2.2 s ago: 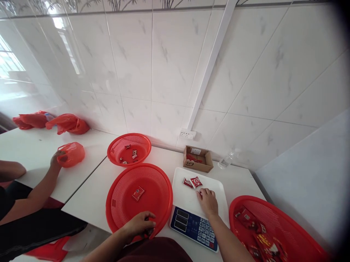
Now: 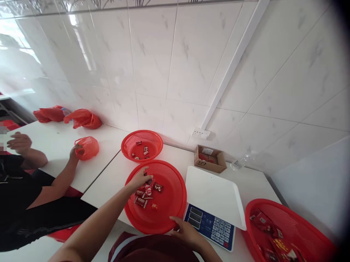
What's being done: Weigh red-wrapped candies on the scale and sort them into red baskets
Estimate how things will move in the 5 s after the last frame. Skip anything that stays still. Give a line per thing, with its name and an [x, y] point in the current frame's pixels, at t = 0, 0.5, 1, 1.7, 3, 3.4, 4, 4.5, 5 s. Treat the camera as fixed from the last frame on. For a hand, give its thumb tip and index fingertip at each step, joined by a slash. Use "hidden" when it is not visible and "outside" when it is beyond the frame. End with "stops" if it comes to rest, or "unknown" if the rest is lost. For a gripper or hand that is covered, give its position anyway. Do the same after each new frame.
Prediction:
large red plastic basket: [156, 196] [152, 192] [150, 182] [158, 168] stops
small dark red candy: hidden [134, 166] [116, 167] [171, 220] [199, 177] stops
left hand: [153, 176]/[151, 170] [139, 165]/[140, 160] [122, 161]/[119, 159] [181, 209]/[177, 208] [199, 228]/[193, 224] [201, 233]/[193, 229] [216, 242]/[205, 237] [222, 246]/[209, 240] [222, 248]/[209, 242]
right hand: [173, 233]/[169, 217] [171, 218]/[170, 211] [169, 199]/[170, 194] [177, 207]/[173, 203] unknown

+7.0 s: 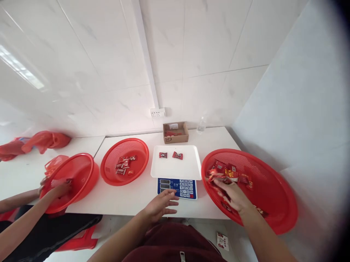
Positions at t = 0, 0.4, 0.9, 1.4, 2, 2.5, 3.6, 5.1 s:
handful of red candies: [220, 182] [164, 205] [150, 203] [145, 198] [143, 189] [137, 189] [139, 198] [137, 201]
red candy packet: hidden hidden hidden hidden [156, 195] [171, 161] stops
small orange-red candy: hidden hidden hidden hidden hidden hidden [146, 193] [160, 162]
left hand: [174, 193]/[176, 192] [166, 189]/[173, 197] [152, 189]/[159, 189] [147, 185]/[154, 191] [144, 180]/[149, 180] [139, 180]/[143, 181] [143, 186]/[146, 191] [141, 195]/[145, 192]
right hand: [212, 181]/[212, 178] [161, 213]/[157, 201] [148, 203]/[147, 196] [145, 199]/[146, 187] [154, 183]/[158, 180] [168, 167]/[172, 163] [146, 190]/[150, 198] [160, 182]/[162, 183]

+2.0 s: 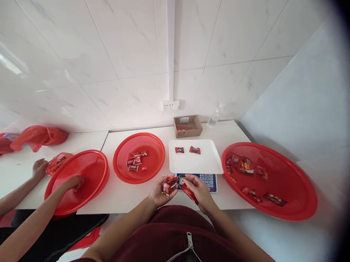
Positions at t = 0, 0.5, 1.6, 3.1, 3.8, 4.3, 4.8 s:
handful of red candies: [170, 186] [162, 186] [167, 196] [166, 200] [164, 199] [162, 198] [162, 197]
red candy packet: [189, 192] [192, 156] stops
small orange-red candy: hidden hidden [174, 190] [183, 158] stops
long dark red candy packet: hidden hidden hidden [191, 184] [197, 182] [194, 162] [194, 162]
left hand: [169, 176]/[174, 177] [162, 177]/[167, 178] [170, 183]/[173, 188] [172, 193]/[171, 190] [170, 188]/[170, 189] [166, 189]/[166, 186] [166, 195]/[166, 186]
right hand: [185, 180]/[186, 176] [192, 162]/[194, 158] [175, 187]/[179, 195] [186, 178]/[187, 179] [190, 174]/[191, 178] [184, 193]/[184, 191] [183, 204]/[183, 196]

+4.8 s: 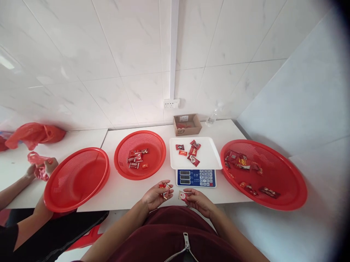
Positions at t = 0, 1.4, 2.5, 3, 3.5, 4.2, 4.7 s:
handful of red candies: [165, 191] [181, 209] [242, 227] [247, 225] [221, 207] [231, 218] [250, 202]
left hand: [169, 189]/[168, 181] [175, 178]/[176, 172] [202, 156]/[198, 149] [200, 154]/[197, 147] [220, 201]/[214, 196] [230, 212]/[224, 209] [206, 197]/[203, 194]
right hand: [185, 198]/[185, 191] [182, 201]/[181, 203] [245, 221]/[240, 226] [249, 218]/[242, 221] [223, 201]/[216, 202] [232, 209]/[226, 214] [250, 196]/[243, 195]

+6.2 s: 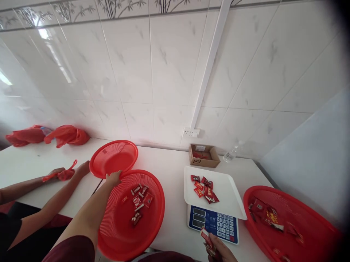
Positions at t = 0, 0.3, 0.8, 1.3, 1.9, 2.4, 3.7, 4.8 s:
large red plastic basket: [131, 215] [105, 215] [99, 207] stops
small red plastic basket: [114, 159] [114, 159] [114, 159] [162, 169] [162, 174] stops
handful of red candies: [211, 246] [206, 241] [198, 233] [207, 237] [229, 251] [236, 258] [171, 213] [160, 213]
left hand: [120, 181]/[123, 172] [121, 175]/[127, 173] [148, 174]/[148, 169] [172, 193]/[172, 190] [203, 197]/[204, 183] [208, 189]/[207, 185] [172, 197]/[180, 202] [161, 198]/[165, 200]

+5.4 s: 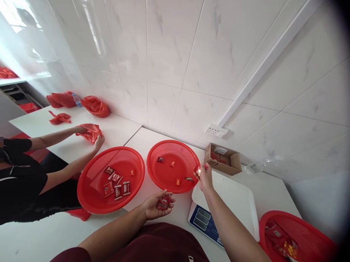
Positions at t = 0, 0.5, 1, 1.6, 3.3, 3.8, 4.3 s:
handful of red candies: [163, 204] [173, 200] [192, 210] [218, 195] [218, 190] stops
left hand: [167, 189]/[171, 194] [174, 186]/[177, 189] [187, 199]/[193, 201] [148, 195]/[149, 197] [176, 221]/[175, 219] [201, 249]/[200, 243] [204, 257]/[200, 252]
right hand: [202, 162]/[204, 162] [187, 187]/[179, 187] [200, 203]/[193, 202] [236, 207]/[225, 202] outside outside unknown

